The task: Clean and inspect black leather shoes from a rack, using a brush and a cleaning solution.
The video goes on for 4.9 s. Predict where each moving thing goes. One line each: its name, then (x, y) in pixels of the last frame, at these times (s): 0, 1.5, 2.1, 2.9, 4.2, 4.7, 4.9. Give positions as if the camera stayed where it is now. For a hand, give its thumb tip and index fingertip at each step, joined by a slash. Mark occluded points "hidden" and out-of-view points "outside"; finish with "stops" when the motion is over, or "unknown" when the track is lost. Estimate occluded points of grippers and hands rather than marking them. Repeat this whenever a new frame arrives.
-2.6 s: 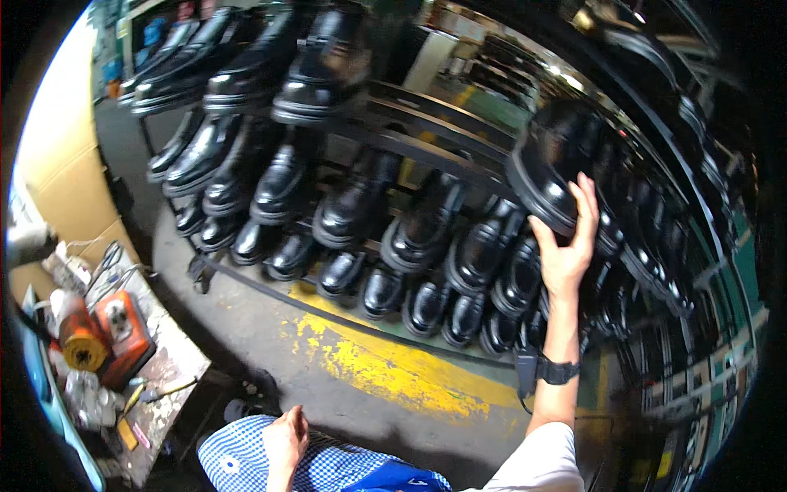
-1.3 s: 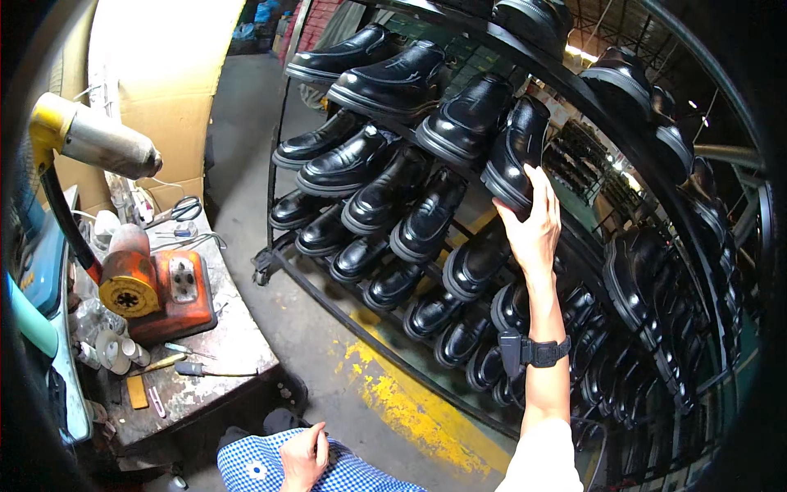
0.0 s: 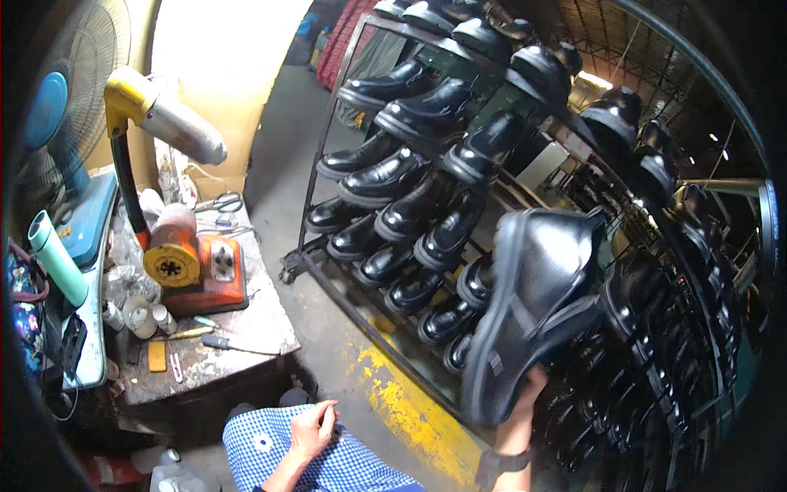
black leather shoe: (531, 307) (326, 404) (298, 398) (299, 393) (207, 448) (223, 445) (226, 447)
brush with yellow handle and dark head: (237, 346) (237, 346) (237, 346) (237, 346) (247, 322) (284, 451) (276, 453)
left hand: (332, 410)/(334, 403) (335, 442)/(320, 413) (323, 444)/(276, 409) (322, 446)/(278, 410) (253, 491)/(198, 468) (276, 487)/(207, 464) (273, 487)/(206, 464)
right hand: (534, 362)/(523, 334) (356, 435)/(360, 402) (325, 414)/(319, 411) (310, 427)/(317, 432) (268, 334)/(272, 327) (313, 443)/(304, 432) (303, 448)/(295, 438)

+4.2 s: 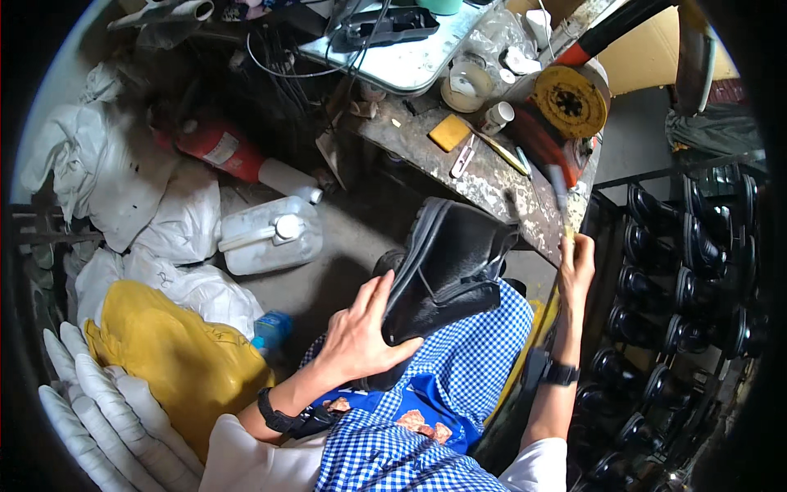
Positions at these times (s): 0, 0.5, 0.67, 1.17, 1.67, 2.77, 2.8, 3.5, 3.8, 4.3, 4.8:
black leather shoe: (443, 273) (459, 286) (459, 289) (446, 289) (438, 288) (435, 291) (436, 291) (423, 287) (423, 289) (431, 289) (433, 290)
brush with yellow handle and dark head: (563, 212) (496, 345) (488, 340) (491, 344) (471, 309) (485, 339) (489, 341) (525, 323) (485, 309) (483, 317) (461, 335)
left hand: (417, 343)/(388, 270) (437, 357)/(406, 277) (432, 352)/(403, 274) (423, 341)/(391, 268) (416, 334)/(384, 269) (416, 336)/(384, 274) (416, 337)/(385, 275) (402, 323)/(369, 266) (401, 325)/(373, 267) (407, 331)/(381, 272) unknown
right hand: (565, 239)/(569, 237) (520, 363)/(528, 349) (510, 358)/(518, 346) (507, 358)/(515, 347) (488, 336)/(498, 325) (507, 354)/(513, 343) (510, 357)/(516, 347) (540, 348)/(548, 337) (503, 335)/(512, 326) (496, 339)/(506, 329) (488, 348)/(497, 337)

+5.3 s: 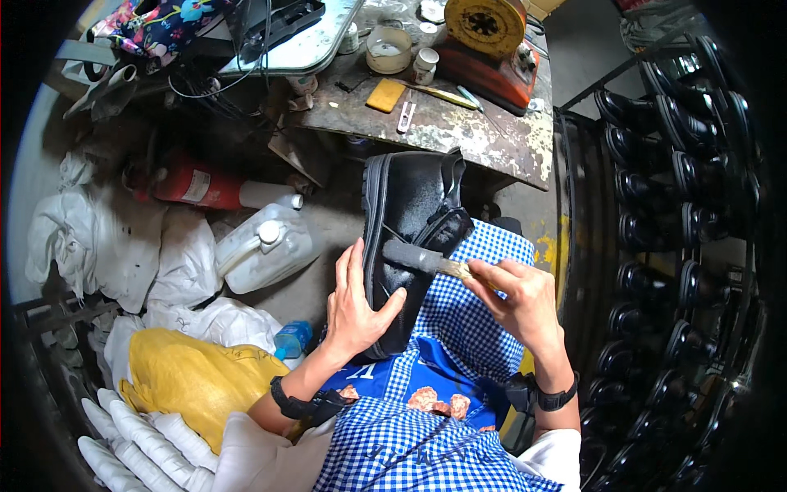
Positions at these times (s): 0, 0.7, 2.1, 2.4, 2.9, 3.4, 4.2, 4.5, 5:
black leather shoe: (409, 244) (401, 241) (398, 239) (465, 228) (707, 337) hidden hidden hidden hidden
black leather shoe: hidden hidden hidden hidden hidden hidden hidden (698, 243) (540, 207)
brush with yellow handle and dark head: (440, 264) (434, 262) (494, 127) stops
left hand: (400, 293)/(358, 241) (387, 290)/(348, 240) (377, 292)/(343, 234) (433, 313)/(400, 209) (525, 300)/(543, 236) (445, 238)/(455, 222) (454, 242)/(465, 233) (471, 235)/(477, 216) (506, 266)/(495, 219)
right hand: (475, 282)/(479, 268) (474, 278)/(476, 264) (503, 221)/(507, 185) (460, 314)/(487, 256) (689, 371)/(692, 357) unknown

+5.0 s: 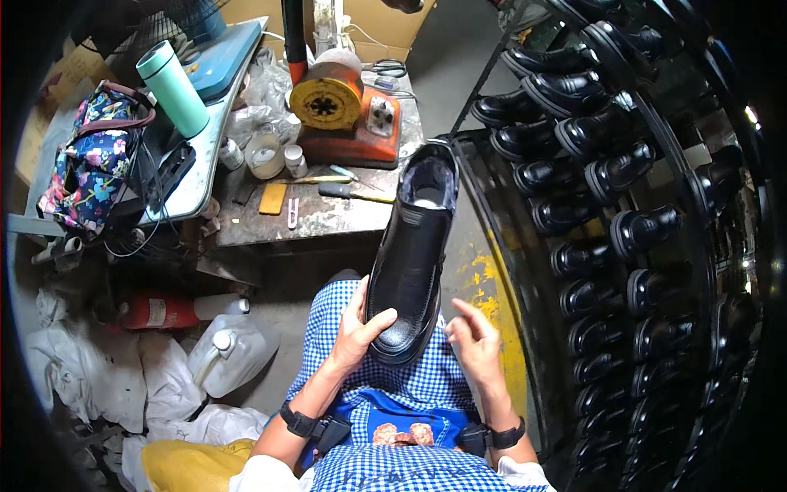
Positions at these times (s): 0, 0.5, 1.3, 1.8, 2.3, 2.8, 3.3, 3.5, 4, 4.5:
black leather shoe: (412, 252) (422, 281) (421, 286) (431, 286) (423, 294) (422, 275) (444, 276) (449, 279) (368, 291) (273, 314)
left hand: (396, 315)/(383, 276) (398, 337)/(375, 291) (404, 339)/(376, 299) (414, 347)/(374, 303) (397, 336)/(384, 305) (410, 330)/(376, 290) (434, 351)/(378, 299) (438, 351)/(384, 299) (349, 357)/(322, 311) (281, 362)/(241, 343)
right hand: (450, 325)/(457, 300) (447, 296)/(449, 302) (451, 305)/(447, 297) (435, 320)/(448, 317) (452, 319)/(458, 335) (490, 318)/(491, 304) (429, 314)/(498, 265) (447, 290)/(524, 253) (509, 250)/(504, 243) (382, 200)/(386, 185)

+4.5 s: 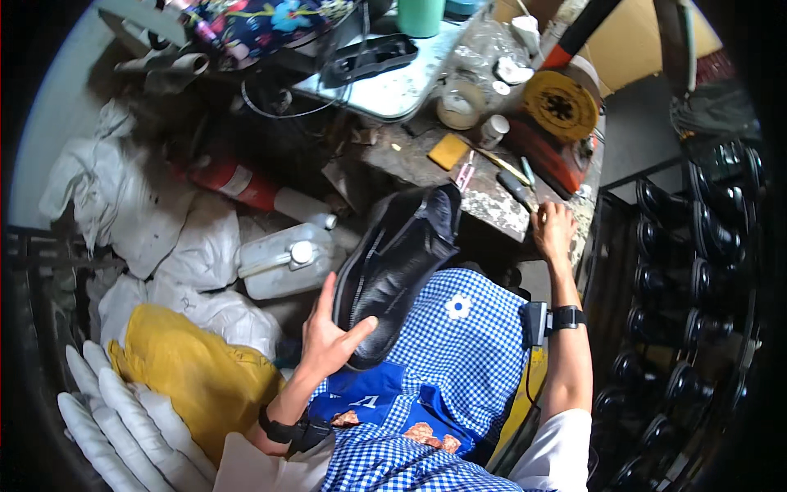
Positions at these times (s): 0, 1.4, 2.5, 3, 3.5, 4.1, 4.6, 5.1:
black leather shoe: (393, 271) (424, 282) (425, 282) (416, 289) (608, 321) hidden hidden hidden
brush with yellow handle and dark head: (523, 197) (458, 314) (525, 200) (525, 194) stops
left hand: (372, 323)/(331, 276) (402, 347)/(365, 291) (402, 350)/(365, 293) (382, 343)/(353, 288) (513, 385)/(527, 315) (466, 301)/(478, 294) (483, 314)/(493, 305) (477, 311)/(485, 303)
right hand: (532, 215)/(544, 205) (478, 332)/(474, 316) (534, 220)/(538, 206) (536, 264)/(552, 235) (568, 392)/(591, 360) unknown

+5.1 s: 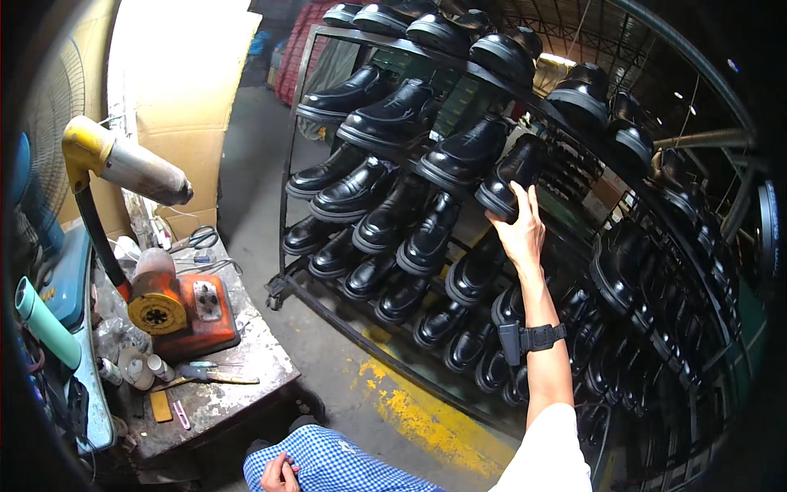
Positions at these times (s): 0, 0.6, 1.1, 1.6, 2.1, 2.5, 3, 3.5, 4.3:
black leather shoe: (389, 119) (389, 119) (389, 119) (392, 113) (303, 292) (245, 282) (218, 247) (256, 289) (313, 393)
left hand: (288, 465)/(286, 455) (290, 463)/(290, 454) (289, 458)/(291, 451) (292, 461)/(294, 453) (293, 460)/(292, 454) (294, 463)/(293, 455) (295, 462)/(295, 454) (292, 463)/(292, 454) (296, 420)/(288, 410)
right hand: (491, 215)/(515, 181) (365, 207)/(380, 161) (364, 146)/(382, 152) (386, 117)/(380, 126) (332, 324)/(330, 316) (267, 299)/(275, 299) (237, 262)/(246, 261) (297, 309)/(286, 308) (348, 444)/(359, 407)

